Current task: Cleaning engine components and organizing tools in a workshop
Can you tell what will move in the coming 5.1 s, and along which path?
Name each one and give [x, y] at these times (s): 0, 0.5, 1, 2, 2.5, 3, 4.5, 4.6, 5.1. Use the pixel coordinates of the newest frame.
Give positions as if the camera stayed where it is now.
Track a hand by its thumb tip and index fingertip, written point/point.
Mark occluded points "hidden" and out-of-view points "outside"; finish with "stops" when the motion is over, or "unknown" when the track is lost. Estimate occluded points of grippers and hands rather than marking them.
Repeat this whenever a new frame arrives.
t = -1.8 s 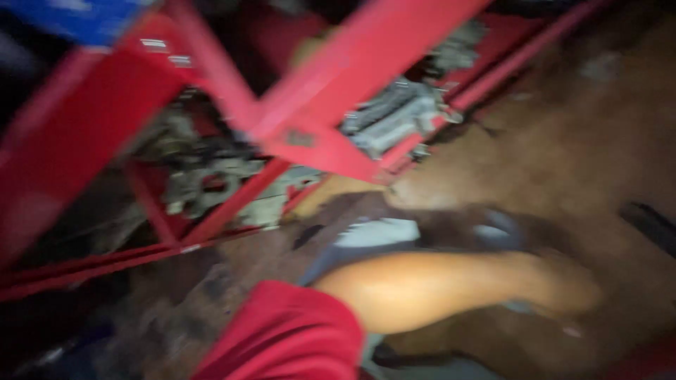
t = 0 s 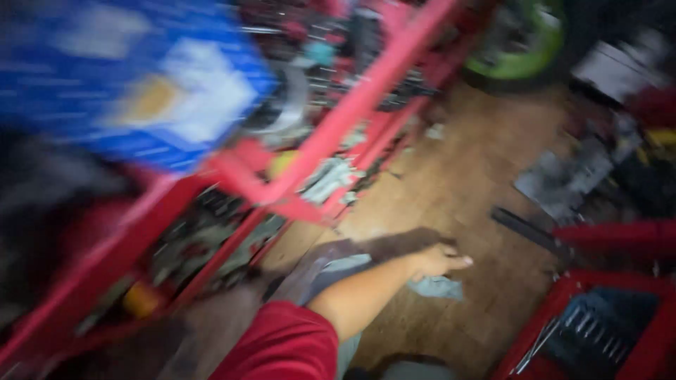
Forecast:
light grey-green rag: [436, 287] outside outside outside outside outside hidden hidden hidden
left hand: [472, 266]/[459, 264] outside outside outside outside outside unknown

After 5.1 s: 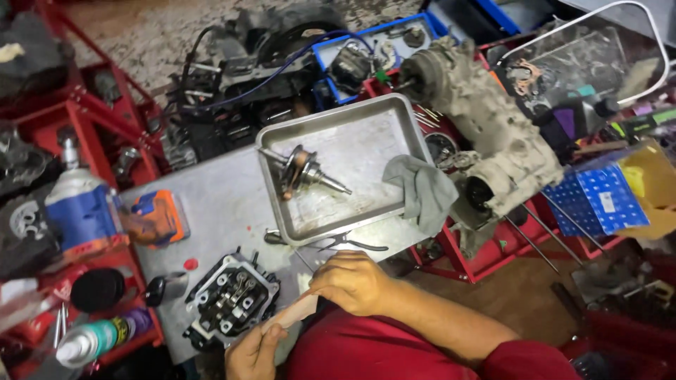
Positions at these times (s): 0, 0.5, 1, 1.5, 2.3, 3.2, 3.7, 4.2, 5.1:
light grey-green rag: hidden [297, 331] outside outside outside outside outside outside outside
orange packet with yellow label: [309, 304] [310, 291] [292, 286] outside outside outside hidden hidden hidden
pale pink paper sheet: [293, 312] [309, 298] [286, 311] outside outside outside hidden hidden hidden
left hand: [274, 328]/[283, 332] [288, 321]/[289, 328] outside/[276, 373] outside outside outside outside outside outside
right hand: [317, 290]/[312, 287] [339, 273]/[334, 271] [299, 276]/[306, 274] outside outside unknown

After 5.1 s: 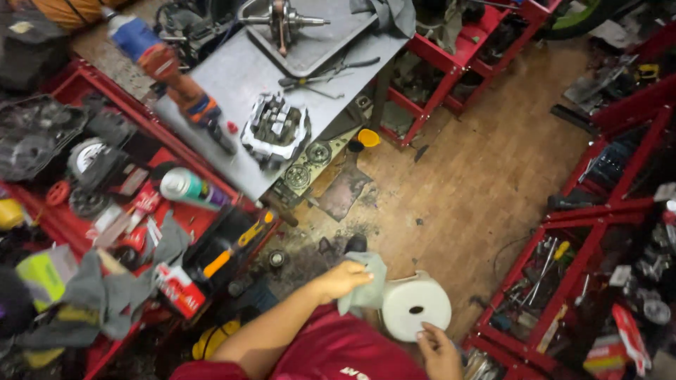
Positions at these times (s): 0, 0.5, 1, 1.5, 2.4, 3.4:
light grey-green rag: [364, 283] [350, 195] [338, 119] [364, 99] [542, 97] outside
long-nose pliers: [346, 68] [346, 68] [346, 68] [433, 99] [578, 152] outside
slim silver wrench: [322, 93] [322, 93] hidden hidden [539, 68] outside
black-handled screwdriver: [298, 81] [298, 81] [295, 79] hidden hidden outside
left hand: [373, 277]/[362, 284] [339, 116]/[337, 96] [320, 96]/[320, 98] [342, 87]/[346, 87] [531, 75]/[534, 73] outside
right hand: [419, 336]/[422, 325] [475, 224]/[475, 219] [451, 107]/[448, 102] [371, 76]/[373, 71] [575, 168]/[571, 169] outside

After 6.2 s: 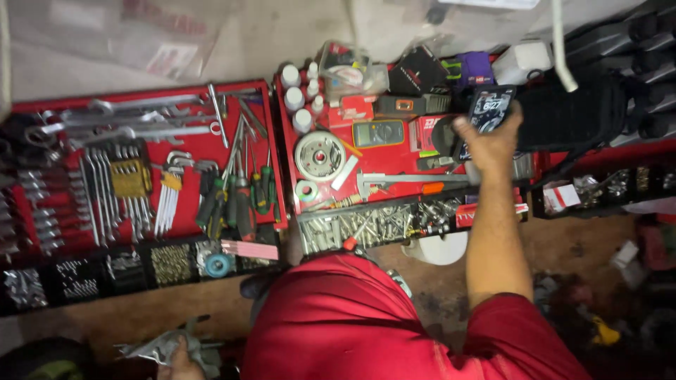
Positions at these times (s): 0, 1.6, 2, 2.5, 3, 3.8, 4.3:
light grey-green rag: [174, 350] outside outside [155, 297] [159, 303] [130, 310] [137, 315]
long-nose pliers: hidden hidden [173, 341] [176, 277] [155, 199] hidden hidden
slim silver wrench: [169, 340] outside outside [161, 305] [166, 314] [131, 317] [158, 312]
black-handled screwdriver: hidden hidden [129, 377] [156, 298] [162, 302] [118, 313] [105, 326]
left hand: [180, 332]/[172, 336] outside/[166, 377] outside [159, 310]/[164, 309] [165, 323]/[166, 316] [134, 316]/[140, 311] [121, 323]/[133, 312]
right hand: [463, 119]/[518, 101] [192, 352]/[171, 326] [181, 352]/[190, 346] [174, 282]/[188, 283] [155, 202]/[159, 198] [149, 323]/[143, 314] [167, 312]/[168, 307]

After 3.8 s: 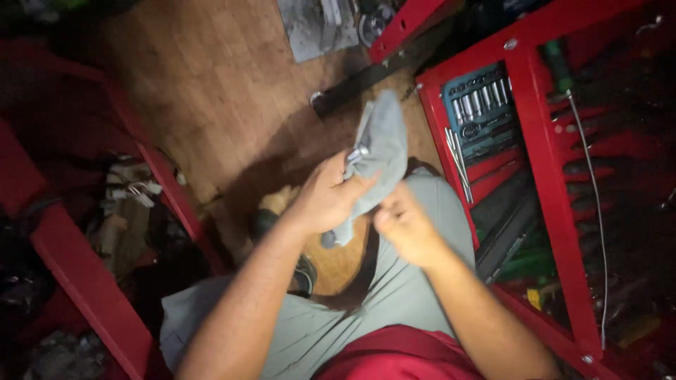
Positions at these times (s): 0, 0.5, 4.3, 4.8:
light grey-green rag: [378, 153] [330, 148] outside outside
slim silver wrench: [356, 156] [391, 219] hidden hidden
black-handled screwdriver: [363, 125] [292, 86] hidden hidden
left hand: [374, 170]/[371, 171] [315, 124]/[325, 133] outside outside
right hand: [372, 217]/[359, 176] [408, 250]/[407, 239] unknown

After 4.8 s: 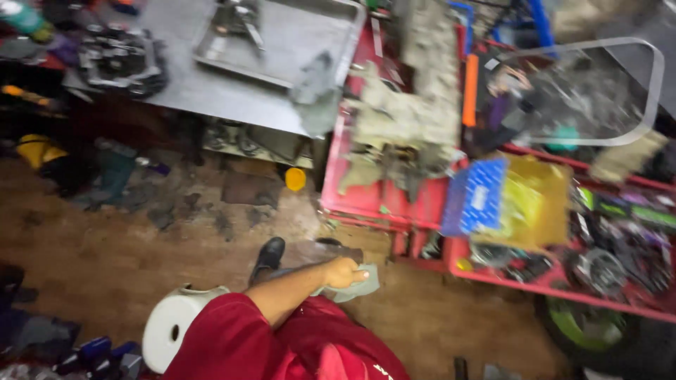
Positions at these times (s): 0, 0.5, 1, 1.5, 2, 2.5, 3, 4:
light grey-green rag: [356, 283] [249, 196] [261, 181] [234, 67] [184, 0] [94, 35] [9, 52] outside
darker grey rag: [315, 93] [315, 93] [315, 93] [303, 67] [172, 16] [73, 19] outside outside
left hand: [370, 276]/[355, 281] [254, 181]/[251, 199] [260, 185]/[246, 195] [225, 62]/[246, 78] [175, 14]/[204, 23] [105, 49]/[103, 64] outside [230, 31]/[228, 27]

